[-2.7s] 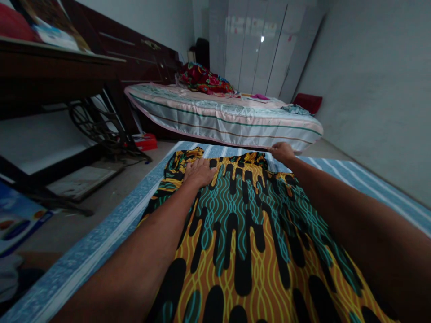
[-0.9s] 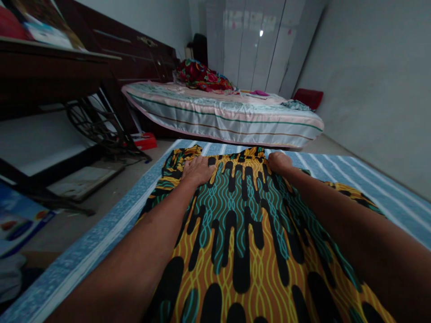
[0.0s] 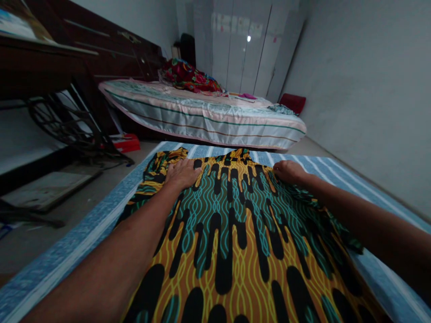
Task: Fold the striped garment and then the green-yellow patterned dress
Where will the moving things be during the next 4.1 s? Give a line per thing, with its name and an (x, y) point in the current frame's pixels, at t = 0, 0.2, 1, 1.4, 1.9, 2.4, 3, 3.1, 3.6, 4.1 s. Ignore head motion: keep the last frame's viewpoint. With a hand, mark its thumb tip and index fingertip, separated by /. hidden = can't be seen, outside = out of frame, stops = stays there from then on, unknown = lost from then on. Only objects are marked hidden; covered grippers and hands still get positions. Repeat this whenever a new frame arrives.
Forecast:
left hand: (200, 168)/(195, 164) (200, 167)/(194, 164) (199, 167)/(194, 165) (210, 169)/(204, 168) (205, 172)/(198, 170) (256, 214)/(248, 198) (272, 228)/(255, 205) (276, 239)/(257, 212) (294, 283)/(259, 236) outside/(258, 270)
right hand: (275, 171)/(274, 172) (281, 173)/(278, 174) (275, 175)/(272, 174) (233, 203)/(231, 185) (230, 205)/(231, 183) (282, 185)/(278, 176) (307, 228)/(300, 206) (311, 238)/(304, 214) (334, 290)/(321, 249) outside/(339, 288)

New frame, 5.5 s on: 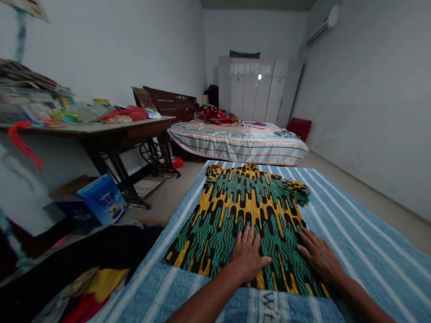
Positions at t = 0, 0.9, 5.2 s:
right hand: (299, 247)/(298, 234) (301, 253)/(301, 239) (297, 210)/(297, 207)

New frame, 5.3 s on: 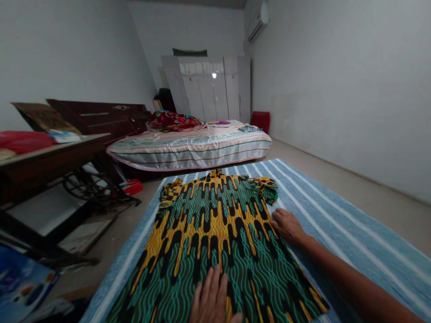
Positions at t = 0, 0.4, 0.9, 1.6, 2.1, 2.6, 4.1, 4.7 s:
left hand: (231, 312)/(226, 277) (234, 310)/(228, 276) (236, 310)/(227, 276) (238, 309)/(228, 275) (239, 308)/(229, 274) (239, 310)/(230, 275) (239, 282)/(229, 261) (259, 196)/(258, 198)
right hand: (271, 221)/(271, 217) (275, 219)/(274, 219) (276, 219)/(275, 218) (274, 222)/(274, 215) (282, 233)/(282, 226) (286, 239)/(284, 230) (282, 240)/(280, 233) (277, 220)/(276, 213)

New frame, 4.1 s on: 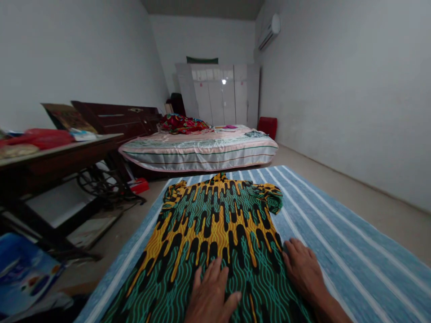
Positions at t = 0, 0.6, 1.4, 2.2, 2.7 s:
green-yellow patterned dress: (217, 240) (217, 240) (213, 231) stops
left hand: (237, 295)/(228, 271) (263, 204)/(262, 205) (250, 186)/(247, 188) (250, 188)/(249, 189) (246, 181)/(248, 186)
right hand: (286, 253)/(284, 245) (281, 231)/(280, 223) (264, 186)/(260, 190) (260, 193)/(260, 192) (251, 188)/(247, 186)

